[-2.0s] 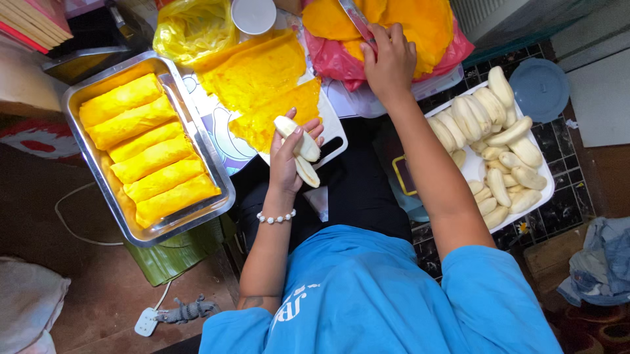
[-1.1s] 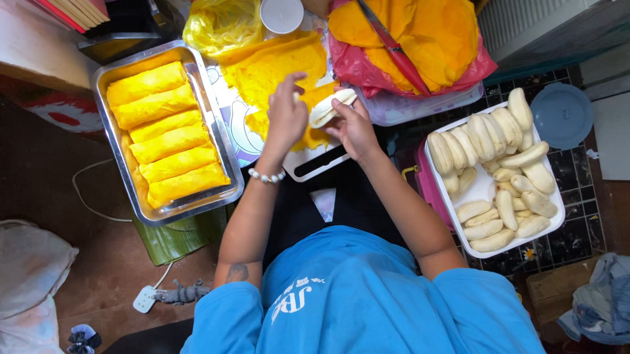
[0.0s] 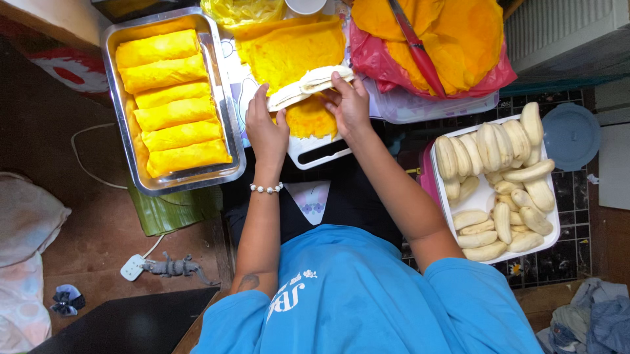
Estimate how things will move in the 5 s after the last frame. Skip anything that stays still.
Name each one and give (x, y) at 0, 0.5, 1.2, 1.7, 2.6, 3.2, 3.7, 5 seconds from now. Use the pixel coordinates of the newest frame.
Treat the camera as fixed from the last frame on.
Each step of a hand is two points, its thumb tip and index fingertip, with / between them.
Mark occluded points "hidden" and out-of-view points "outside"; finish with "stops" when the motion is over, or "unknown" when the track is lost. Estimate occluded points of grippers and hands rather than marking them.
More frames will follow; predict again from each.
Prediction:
peeled banana piece: (285, 96) (287, 92) (309, 85) (311, 86) hidden hidden (302, 87) (292, 97)
left hand: (281, 112)/(265, 84) (279, 104)/(271, 84) (316, 97)/(317, 78) (314, 98)/(313, 79) (310, 90)/(310, 82) (311, 94)/(312, 82) (311, 91)/(311, 80) (275, 54)/(269, 32)
right hand: (337, 76)/(337, 72) (332, 81)/(334, 75) (336, 93)/(337, 65) (331, 91)/(320, 65) (331, 104)/(320, 82) (323, 119)/(319, 85) (323, 84)/(318, 69) (274, 1)/outside

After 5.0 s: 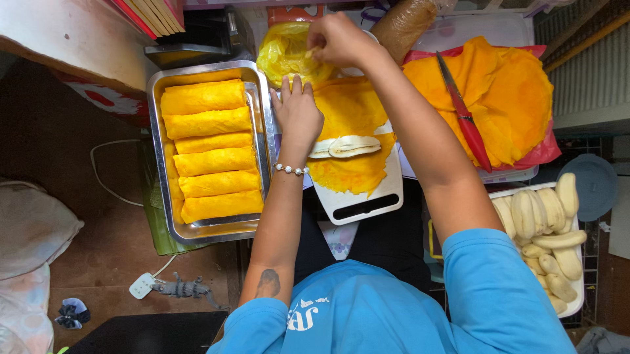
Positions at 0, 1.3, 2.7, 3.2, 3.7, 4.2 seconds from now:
thin jackfruit strip: hidden hidden (326, 138) (337, 148) stops
left hand: (310, 106)/(306, 84) (313, 116)/(316, 94) (321, 154)/(323, 137) (326, 165)/(327, 162) (309, 152)/(309, 145) (290, 132)/(293, 123)
right hand: (316, 56)/(315, 46) (310, 52)/(305, 45) (346, 140)/(345, 136) (356, 159)/(356, 153) (326, 68)/(320, 62) (321, 58)/(318, 57)

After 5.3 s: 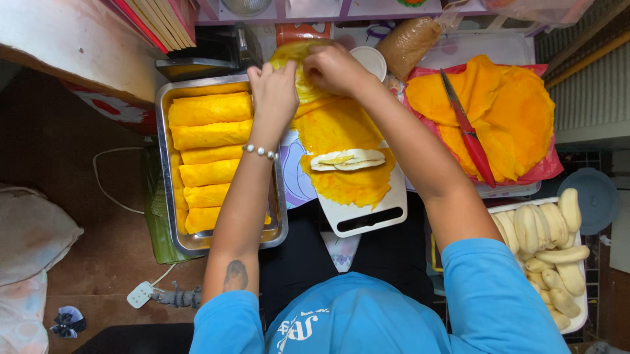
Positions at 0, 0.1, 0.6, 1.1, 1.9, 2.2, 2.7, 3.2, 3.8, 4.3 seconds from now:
yellow plastic bag of jackfruit: (299, 69) (299, 66) (299, 62) (297, 65) (313, 89) stops
thin jackfruit strip: hidden hidden hidden hidden (336, 92) (363, 139) (369, 166) (378, 169) (374, 163) hidden
left hand: (291, 77)/(293, 73) (294, 74)/(293, 74) (296, 82)/(292, 72) (282, 75)/(287, 69) (332, 99)/(332, 87) (354, 145)/(356, 139) (356, 174)/(358, 168) (376, 169)/(380, 162) (374, 165)/(378, 158) (371, 164)/(374, 155)
right hand: (313, 76)/(312, 75) (312, 73)/(309, 71) (311, 81)/(307, 70) (310, 77)/(310, 71) (347, 97)/(345, 93) (376, 144)/(376, 140) (381, 171)/(383, 165) (371, 177)/(381, 162) (391, 177)/(384, 163) (373, 171)/(369, 164)

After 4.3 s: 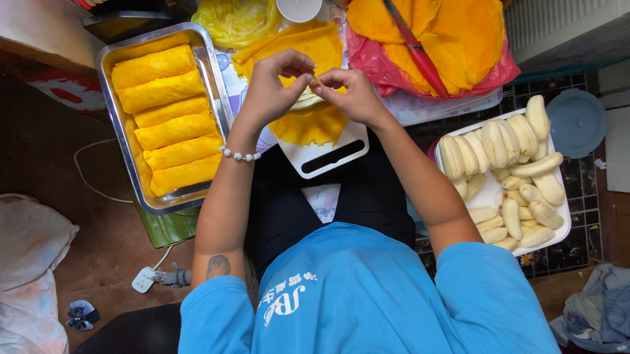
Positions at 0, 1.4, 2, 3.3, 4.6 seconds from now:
yellow spring roll wrapper: (315, 61) (315, 61) (315, 61) (296, 81) (293, 72)
left hand: (308, 77)/(309, 67) (240, 21)/(239, 7) (290, 112)/(293, 89) (308, 152)/(303, 146) (279, 91)/(276, 86)
right hand: (317, 90)/(313, 86) (349, 107)/(330, 71) (345, 112)/(330, 80) (334, 151)/(333, 138) (315, 93)/(307, 83)

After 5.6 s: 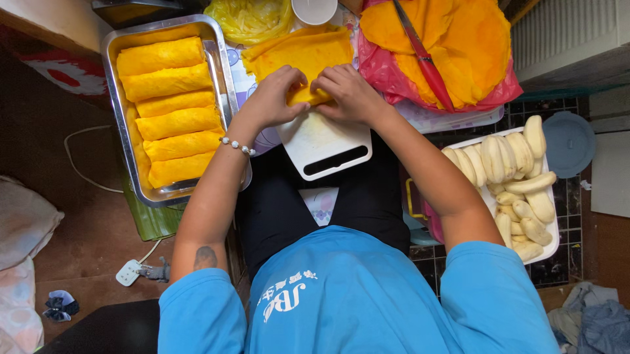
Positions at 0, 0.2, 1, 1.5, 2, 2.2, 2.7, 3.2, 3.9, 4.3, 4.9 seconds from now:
yellow spring roll wrapper: (305, 67) (306, 64) (306, 79) (307, 81) (307, 81) (308, 78) (308, 80) (308, 79) (314, 73) (319, 71) (310, 69)
left hand: (307, 107)/(302, 85) (305, 100)/(301, 80) (309, 124)/(302, 105) (304, 110)/(302, 101) (313, 126)/(315, 104) (312, 121)/(312, 100) (308, 110)/(303, 96) (303, 99)/(301, 95) (311, 101)/(324, 87) (325, 103)/(346, 89) (348, 90)/(348, 85)
right hand: (317, 109)/(316, 89) (321, 100)/(317, 86) (330, 120)/(320, 99) (327, 107)/(325, 94) (329, 107)/(329, 92) (324, 123)/(318, 99) (324, 104)/(321, 91) (320, 104)/(312, 84) (348, 96)/(349, 78) (362, 88)/(370, 92) (356, 84)/(370, 77)

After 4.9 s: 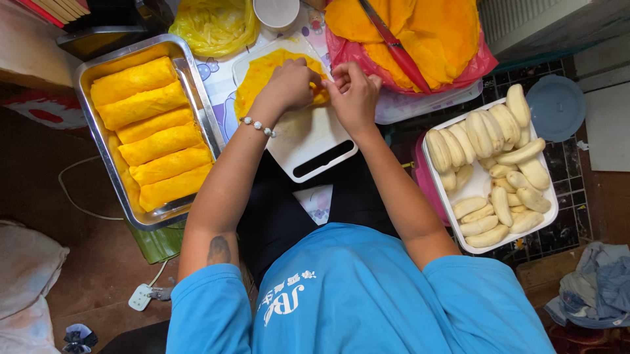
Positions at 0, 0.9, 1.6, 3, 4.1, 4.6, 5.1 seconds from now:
yellow spring roll wrapper: (276, 75) (276, 73) (272, 90) (271, 85) stops
left hand: (317, 90)/(317, 86) (305, 99)/(303, 91) (244, 137)/(234, 127) (239, 113)/(223, 83) (234, 114)/(230, 108) (239, 116)/(230, 102) (241, 116)/(235, 105)
right hand: (323, 83)/(335, 75) (316, 100)/(312, 89) (293, 122)/(259, 103) (281, 121)/(247, 110) stops

